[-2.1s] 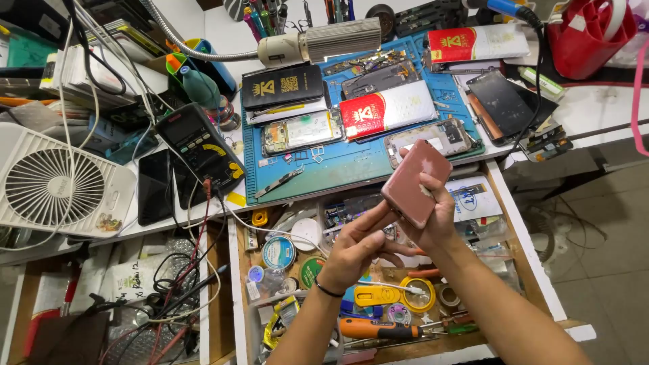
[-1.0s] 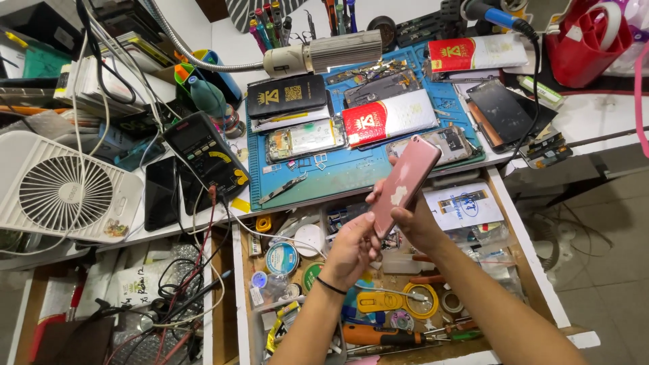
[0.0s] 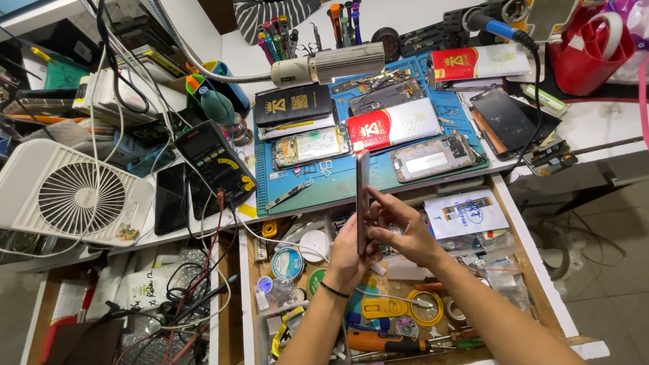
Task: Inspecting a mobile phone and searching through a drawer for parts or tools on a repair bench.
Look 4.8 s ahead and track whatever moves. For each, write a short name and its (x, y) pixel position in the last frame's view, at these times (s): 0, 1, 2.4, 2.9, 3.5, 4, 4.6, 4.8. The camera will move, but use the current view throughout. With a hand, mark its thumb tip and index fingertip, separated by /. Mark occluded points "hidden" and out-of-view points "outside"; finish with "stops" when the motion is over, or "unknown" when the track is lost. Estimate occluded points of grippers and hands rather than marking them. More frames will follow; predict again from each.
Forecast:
pink smartphone: (362, 203) (348, 200) (444, 196) (442, 200) (439, 199) (436, 200) (428, 203) (413, 203)
left hand: (365, 216)/(375, 216) (355, 223)/(372, 222) (420, 260)/(426, 256) (411, 256)/(420, 252) (411, 255)/(421, 251) (411, 255)/(420, 251) (426, 266)/(420, 239) (418, 253)/(409, 222)
right hand: (370, 231)/(368, 188) (385, 212)/(375, 191) (442, 179)/(403, 183) (440, 186)/(395, 188) (433, 187)/(387, 185) (425, 190)/(382, 188) (413, 191)/(379, 189) (424, 183)/(397, 178)

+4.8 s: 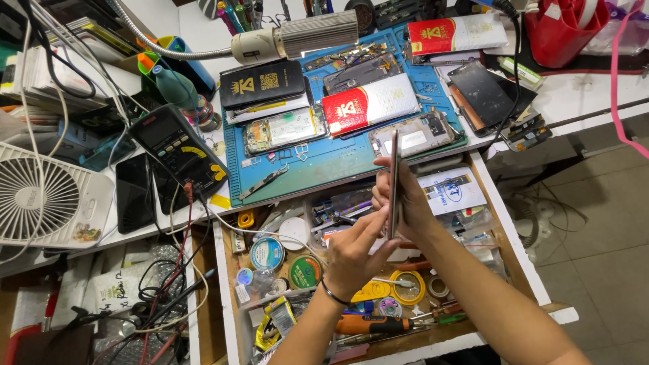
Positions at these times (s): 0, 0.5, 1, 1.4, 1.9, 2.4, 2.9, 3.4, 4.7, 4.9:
pink smartphone: (393, 185) (390, 181) (387, 185) (359, 186) (368, 174) (366, 174) (353, 180) (356, 180) (354, 175) (353, 181)
left hand: (399, 237)/(390, 206) (396, 237)/(386, 209) (401, 239)/(391, 215) (359, 220)/(365, 211) (329, 249)/(336, 242) (296, 243)/(305, 260) (131, 237)/(133, 217) (100, 291)/(121, 287) (261, 225)/(269, 217) (349, 234)/(332, 196)
right hand: (404, 163)/(376, 159) (393, 168)/(375, 152) (391, 168)/(366, 153) (362, 196)/(346, 173) (382, 174)/(350, 173) (376, 175)/(354, 175) (359, 188)/(347, 173) (361, 186)/(347, 173) (363, 185)/(345, 183) (361, 185)/(347, 169)

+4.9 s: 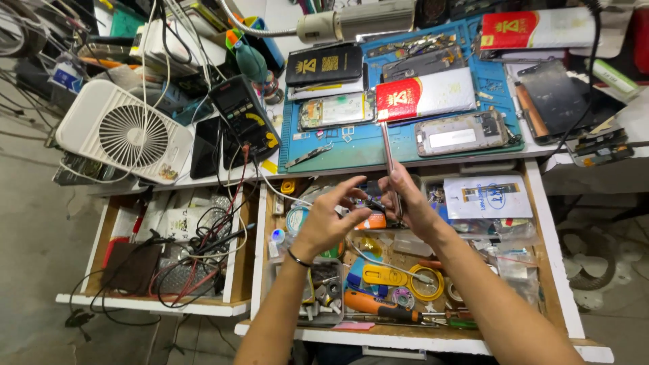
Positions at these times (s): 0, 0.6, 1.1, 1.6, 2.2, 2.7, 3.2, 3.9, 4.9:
pink smartphone: (390, 168) (489, 146) (470, 154) (465, 158) (437, 215) (400, 222) (413, 203) (462, 150) (455, 148)
left hand: (372, 213)/(365, 177) (404, 208)/(415, 189) (409, 217)/(416, 175) (402, 210)/(411, 173) (376, 193)/(401, 179) (377, 179)/(390, 172) (378, 185)/(396, 171) (418, 221)/(409, 170) (400, 212)/(406, 167)
right hand: (395, 172)/(388, 157) (506, 148)/(472, 129) (480, 159)/(457, 141) (466, 163)/(453, 143) (389, 222)/(444, 182) (385, 220)/(403, 199) (394, 207)/(426, 166) (457, 160)/(452, 130) (447, 155)/(442, 131)

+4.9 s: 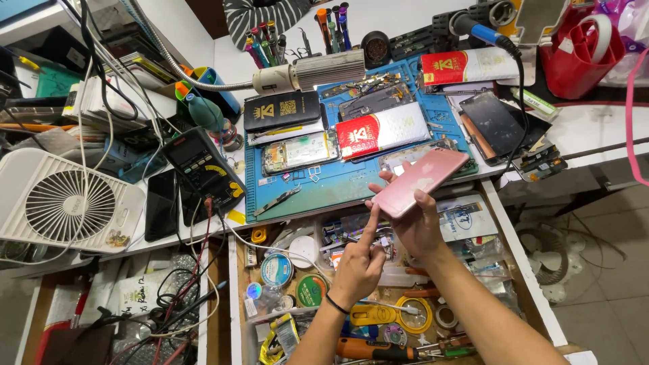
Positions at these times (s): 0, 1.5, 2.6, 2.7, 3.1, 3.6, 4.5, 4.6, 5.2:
pink smartphone: (420, 182) (424, 180) (433, 184) (431, 189) (432, 215) (404, 259) (401, 260) stops
left hand: (378, 250)/(377, 205) (383, 252)/(383, 207) (383, 251)/(384, 209) (381, 250)/(379, 208) (374, 244)/(371, 201) (354, 243)/(361, 210) (355, 248)/(359, 211) stops
right hand: (415, 192)/(404, 167) (426, 187)/(409, 164) (431, 191)/(418, 172) (422, 195)/(417, 176) (396, 225)/(431, 195) (360, 255)/(412, 233) (361, 268)/(406, 234) (360, 257)/(408, 232) (357, 262)/(400, 229)

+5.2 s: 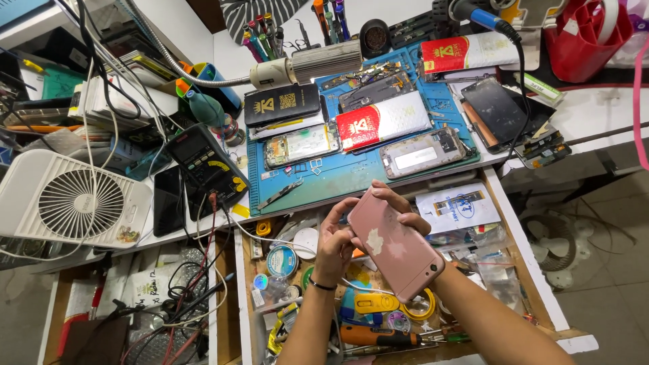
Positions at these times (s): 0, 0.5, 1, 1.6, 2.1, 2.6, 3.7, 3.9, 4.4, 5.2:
pink smartphone: (394, 244) (395, 242) (397, 240) (406, 231) (418, 208) (385, 198) (405, 121) (398, 48) outside hidden
left hand: (353, 235)/(357, 199) (359, 238)/(361, 198) (361, 239)/(360, 196) (363, 241)/(365, 196) (371, 237)/(369, 192) (372, 222)/(374, 204) (342, 219)/(329, 187) (358, 223)/(336, 190) (361, 227)/(335, 191) (334, 217)/(317, 187)
right hand: (354, 248)/(395, 215) (354, 237)/(401, 216) (361, 244)/(405, 219) (359, 232)/(403, 194) (369, 222)/(435, 168) (355, 226)/(390, 169) (403, 146)/(405, 144) (403, 70)/(405, 83) outside (402, 152)/(422, 118)

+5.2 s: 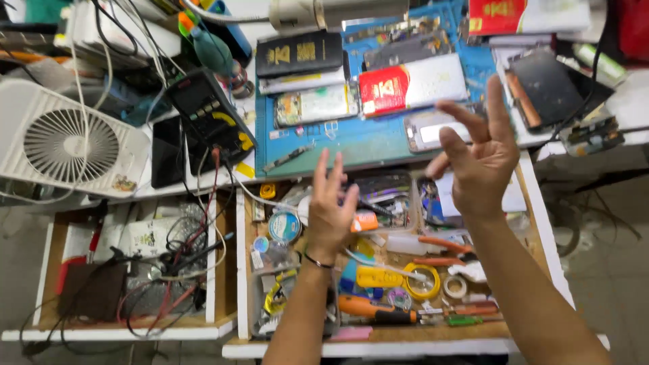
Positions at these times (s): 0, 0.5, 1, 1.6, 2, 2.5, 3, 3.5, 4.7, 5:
metal tweezers: (289, 157) (289, 157) (289, 157) (289, 157) (292, 155) (322, 122) (328, 125) (325, 129) (332, 122) (332, 123)
thin black hand tool: hidden (380, 204) (371, 197) (445, 153) (382, 206) hidden hidden hidden hidden hidden
left hand: (354, 185)/(339, 149) (366, 229)/(379, 212) (351, 201)/(352, 195) (334, 165)/(339, 154) (288, 158)/(290, 151) (326, 133)/(328, 126) (336, 127)/(331, 125) (337, 129)/(334, 128) stops
right hand: (450, 118)/(483, 78) (439, 152)/(428, 163) (469, 153)/(429, 149) (439, 157)/(425, 182) (384, 213)/(382, 203) (386, 197)/(382, 187) (387, 195)/(384, 187) stops

